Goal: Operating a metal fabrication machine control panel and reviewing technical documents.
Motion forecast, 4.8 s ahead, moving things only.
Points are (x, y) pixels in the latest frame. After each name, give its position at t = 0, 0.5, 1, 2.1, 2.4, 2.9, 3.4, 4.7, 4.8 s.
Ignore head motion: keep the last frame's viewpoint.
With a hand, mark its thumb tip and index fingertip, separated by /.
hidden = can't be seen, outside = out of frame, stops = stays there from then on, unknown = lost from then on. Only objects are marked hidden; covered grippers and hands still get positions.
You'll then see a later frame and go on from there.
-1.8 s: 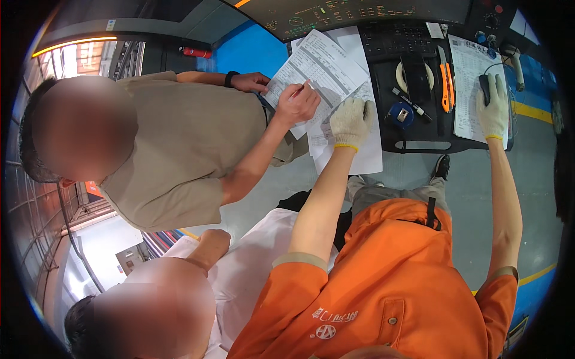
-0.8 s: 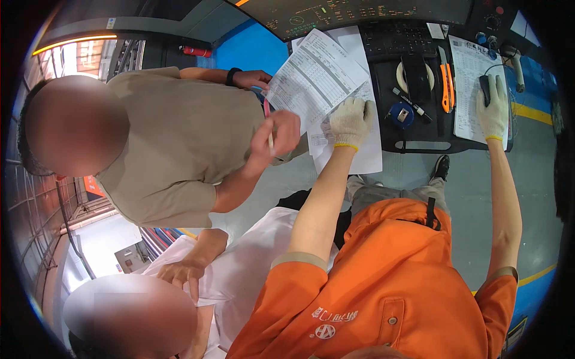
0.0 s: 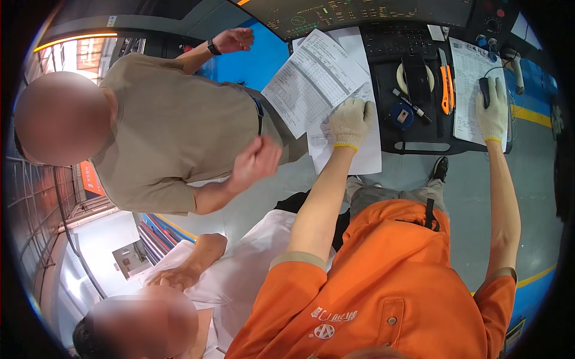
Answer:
left hand: (366, 105)/(360, 111) (366, 105)/(359, 110) (366, 104)/(360, 109) (366, 103)/(361, 108) (367, 103)/(361, 109) (367, 103)/(361, 108) (366, 104)/(360, 109) (366, 104)/(359, 86) (365, 104)/(359, 84)

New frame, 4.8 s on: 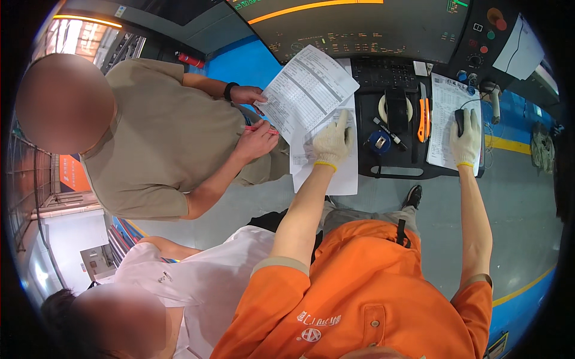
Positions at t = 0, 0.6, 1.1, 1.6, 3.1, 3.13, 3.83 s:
left hand: (347, 130)/(343, 112) (347, 128)/(343, 104) (350, 125)/(346, 106) (351, 130)/(345, 114) (351, 133)/(345, 134) stops

